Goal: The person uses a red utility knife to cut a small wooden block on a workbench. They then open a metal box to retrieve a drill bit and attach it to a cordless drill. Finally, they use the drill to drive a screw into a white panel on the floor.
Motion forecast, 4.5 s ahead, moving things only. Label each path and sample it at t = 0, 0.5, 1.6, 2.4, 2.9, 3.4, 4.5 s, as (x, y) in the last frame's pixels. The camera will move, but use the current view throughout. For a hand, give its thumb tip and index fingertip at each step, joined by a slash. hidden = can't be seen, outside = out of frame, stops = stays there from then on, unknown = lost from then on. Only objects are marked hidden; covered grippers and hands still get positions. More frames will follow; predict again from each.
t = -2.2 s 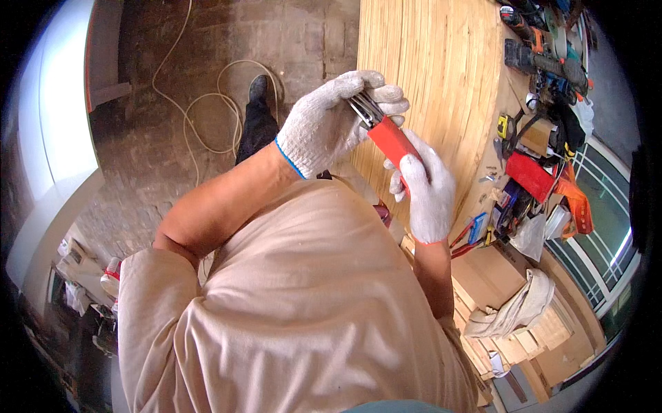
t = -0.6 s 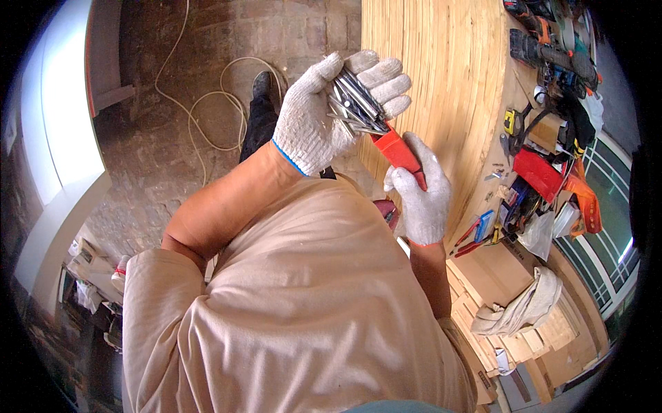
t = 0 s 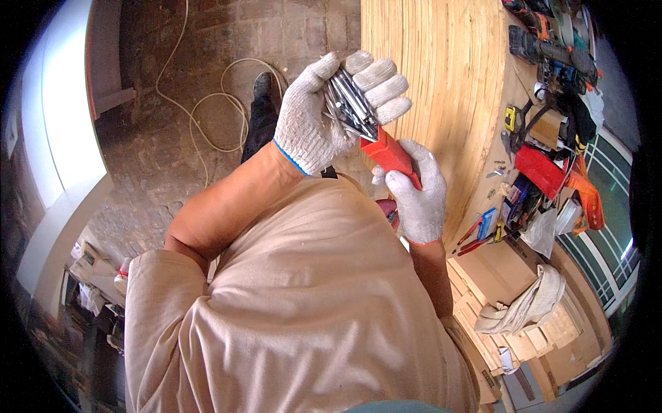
red plastic bit case: (389, 154) (389, 158) (386, 159) (390, 161) (406, 164) (411, 171) (395, 140)
right hand: (392, 175)/(398, 145) (391, 175)/(389, 144) (389, 178)/(396, 146) (394, 181)/(402, 146) (409, 182)/(415, 148) (416, 186)/(421, 149) (397, 157)/(404, 131)

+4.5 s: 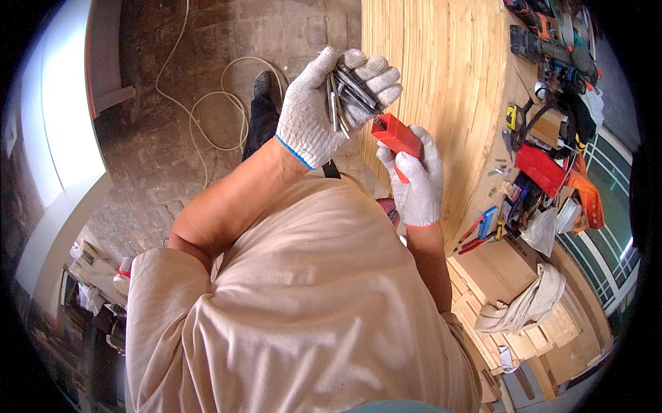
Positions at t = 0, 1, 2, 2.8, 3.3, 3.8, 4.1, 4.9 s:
red plastic bit case: (398, 137) (405, 137) (365, 137) (362, 138) (372, 116) (403, 144) (409, 151) (407, 167)
bunch of metal drill bits: (351, 96) (347, 95) (339, 92) (351, 89) (371, 82) (424, 119) (438, 141) (439, 154)
left hand: (325, 50)/(353, 55) (321, 48)/(359, 47) (311, 36)/(343, 64) (339, 41)/(357, 70) (388, 39)/(384, 62) (454, 89)/(437, 107) (466, 118)/(450, 132) (463, 133)/(449, 149)
right hand: (400, 154)/(407, 128) (409, 156)/(415, 129) (368, 156)/(368, 138) (366, 148)/(362, 137) (375, 137)/(370, 122) (399, 159)/(400, 139) (402, 166)/(410, 150) (395, 181)/(408, 174)

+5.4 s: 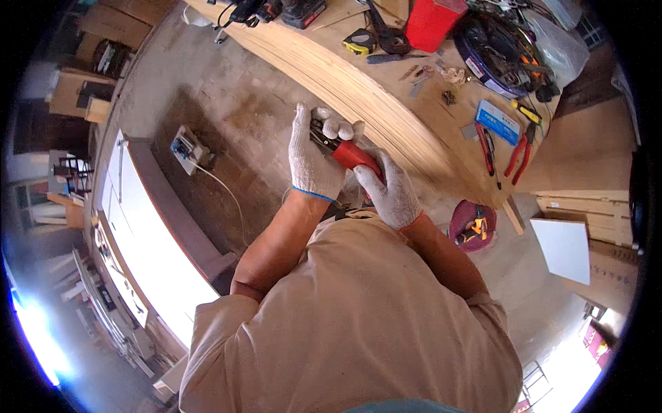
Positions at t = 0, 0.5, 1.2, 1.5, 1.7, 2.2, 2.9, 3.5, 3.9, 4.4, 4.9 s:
red plastic bit case: (356, 159) (346, 160) (343, 158) (343, 156) (341, 154) (331, 153) (331, 146) (314, 144) (295, 144) (307, 154) (302, 159)
bunch of metal drill bits: (323, 136) (319, 140) (313, 145) (315, 141) (315, 137) (307, 136) (300, 130) (274, 136) (261, 142) (253, 149) (266, 151)
left hand: (297, 106)/(321, 116) (295, 111)/(315, 121) (299, 116)/(314, 126) (299, 115)/(312, 123) (302, 114)/(316, 122) (294, 116)/(310, 123) (289, 111)/(304, 119) (253, 120)/(279, 123) (244, 126)/(262, 127) (230, 129)/(240, 128) (237, 119)/(257, 121)
right hand: (356, 171)/(363, 160) (347, 174)/(352, 158) (341, 170)/(355, 157) (339, 168)/(350, 155) (341, 168)/(348, 152) (331, 166)/(340, 141) (337, 163)/(340, 142) (312, 156)/(320, 136) (296, 153)/(298, 134) (307, 160)/(307, 143) (303, 167)/(307, 150)

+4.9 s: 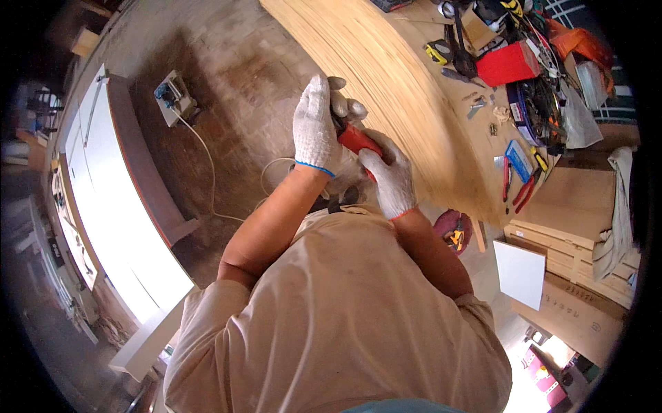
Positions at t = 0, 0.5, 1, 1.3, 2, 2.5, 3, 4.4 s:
red plastic bit case: (359, 142) (363, 147) (368, 144) (370, 149) (385, 152) (396, 147) (423, 147) (475, 114)
bunch of metal drill bits: (338, 124) (342, 120) (347, 122) (349, 130) (372, 133) (386, 135) (416, 134) hidden
left hand: (315, 76)/(336, 87) (322, 79)/(339, 98) (330, 81)/(345, 100) (328, 79)/(346, 101) (382, 110)/(396, 121) (402, 118)/(416, 115) (439, 161)/(433, 127) (474, 130)/(477, 109)
right hand: (362, 152)/(362, 134) (359, 157)/(363, 139) (366, 158)/(367, 143) (366, 161)/(370, 143) (388, 159)/(372, 141) (394, 160)/(388, 138) (428, 158)/(414, 144) (487, 117)/(501, 104)

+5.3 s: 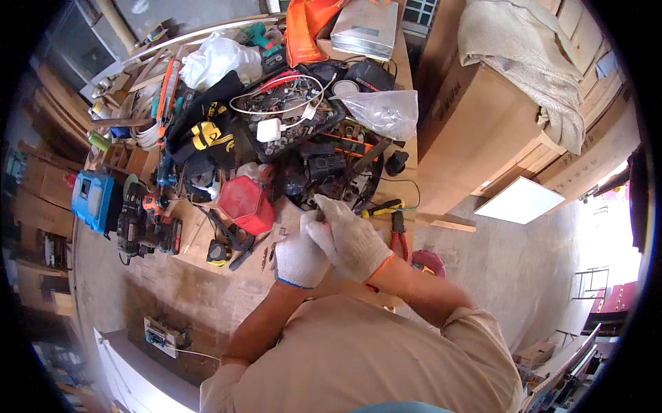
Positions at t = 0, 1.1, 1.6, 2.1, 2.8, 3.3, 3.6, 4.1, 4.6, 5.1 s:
red plastic bit case: hidden (258, 310) (262, 323) (273, 313) (281, 303) (266, 296) (267, 294) (292, 296) (284, 274) (276, 273)
silver metal box lid: (366, 25) (396, 43) (389, 21) (474, 99) (348, 286) (341, 279) (345, 271) (360, 257) (355, 247) (357, 249)
metal box of tool parts: (363, 43) (402, 51) (394, 31) (476, 115) (357, 279) (347, 271) (349, 265) (363, 253) (356, 244) (356, 254)
left hand: (331, 236)/(316, 219) (240, 295)/(254, 294) (243, 309)/(253, 303) (272, 289)/(289, 277) (299, 278)/(299, 263) (285, 269)/(282, 238) (287, 267)/(289, 245) (305, 267)/(309, 262) (294, 240)/(296, 237) (287, 236)/(293, 235)
right hand: (315, 227)/(324, 195) (389, 15)/(382, 29) (408, 13)/(406, 16) (533, 120)/(522, 115) (324, 317)/(331, 307) (411, 275)/(410, 271) (407, 272)/(408, 265) (427, 240)/(428, 230) (418, 224)/(418, 219) (428, 215)/(423, 213)

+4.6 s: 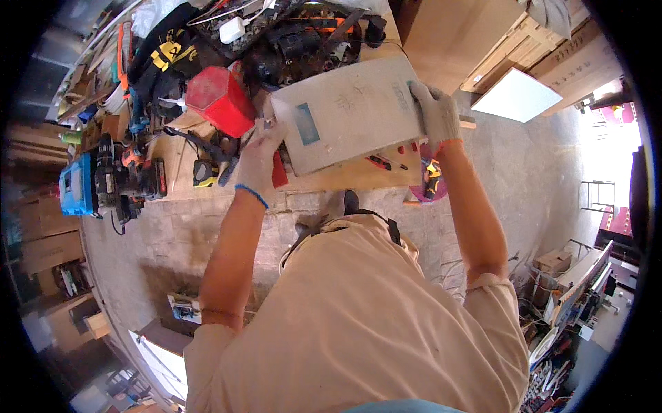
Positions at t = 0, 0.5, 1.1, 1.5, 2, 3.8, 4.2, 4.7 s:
red plastic bit case: (278, 170) (266, 164) (243, 113) (191, 156) (185, 210) (182, 60) (265, 167) (307, 199)
silver metal box lid: (349, 114) (349, 104) (283, 48) (198, 81) (160, 108) hidden hidden hidden
black drilling jig: hidden hidden (343, 100) (343, 100) (343, 100) (360, 93) (382, 56) (424, 53)
left hand: (280, 126)/(282, 127) (268, 112)/(277, 118) (233, 55)/(242, 61) (153, 95)/(161, 79) (172, 178)/(124, 155) (189, 21)/(190, 22) (286, 153)/(288, 149) (326, 191)/(325, 187)
right hand: (414, 83)/(412, 85) (421, 66)/(416, 74) (432, 55)/(422, 53) (422, 119)/(414, 106) (393, 107)/(385, 82) (378, 101)/(363, 76) (390, 68)/(384, 45) (430, 62)/(430, 45)

